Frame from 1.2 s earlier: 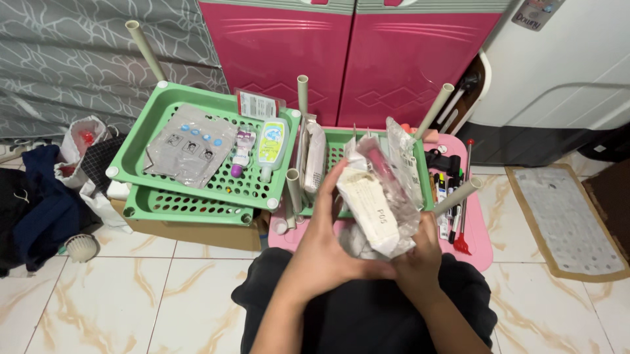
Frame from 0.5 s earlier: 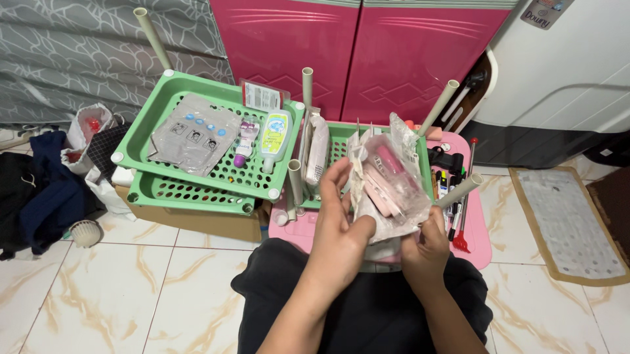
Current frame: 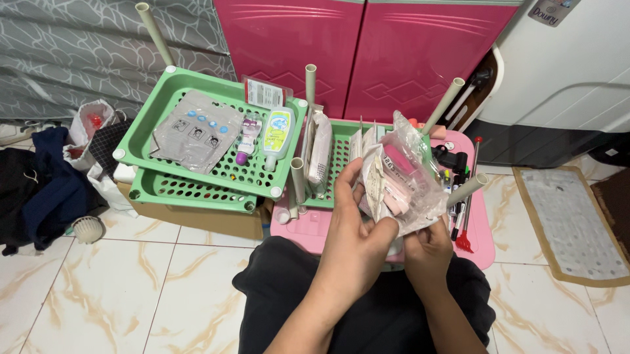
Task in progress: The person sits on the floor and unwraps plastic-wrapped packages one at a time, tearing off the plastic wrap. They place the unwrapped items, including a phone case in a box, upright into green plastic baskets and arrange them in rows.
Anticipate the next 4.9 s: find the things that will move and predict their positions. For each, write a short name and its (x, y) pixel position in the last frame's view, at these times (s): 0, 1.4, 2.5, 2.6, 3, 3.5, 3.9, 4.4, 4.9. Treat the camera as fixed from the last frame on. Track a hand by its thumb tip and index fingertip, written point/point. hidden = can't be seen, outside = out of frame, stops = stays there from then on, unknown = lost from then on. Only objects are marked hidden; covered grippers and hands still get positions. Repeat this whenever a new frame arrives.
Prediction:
white plastic mailer pouch with pink contents: (402, 187) (342, 242) (304, 252) (334, 230) (350, 157) (332, 150) (334, 142) (336, 137) (336, 137)
small plastic-wrapped white packet: (369, 140) (369, 140) (369, 140) (369, 140) (364, 147) (359, 153) (357, 157) (357, 138) (359, 139)
left hand: (388, 219)/(359, 159) (334, 237)/(317, 216) (258, 198)/(286, 204) (280, 195)/(303, 197) (338, 225)/(343, 227) (351, 191)/(343, 166) (347, 199)/(343, 176) (355, 186)/(341, 160) (364, 171)/(347, 142)
right hand: (405, 222)/(411, 201) (359, 272)/(366, 239) (316, 254)/(326, 219) (351, 210)/(364, 184) (344, 123)/(371, 111) (357, 149)/(363, 141) (359, 155)/(368, 145) (360, 172)/(371, 171) (367, 177)/(376, 162)

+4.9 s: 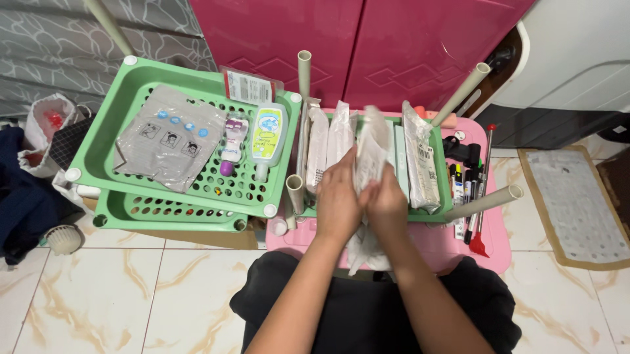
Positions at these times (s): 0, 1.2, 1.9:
small plastic-wrapped white packet: (371, 155) (382, 170) (392, 171)
left hand: (374, 185)/(352, 150) (410, 202)/(364, 119) (416, 201)/(380, 144)
right hand: (374, 186)/(384, 167) (376, 209)/(380, 201) (421, 191)/(424, 187)

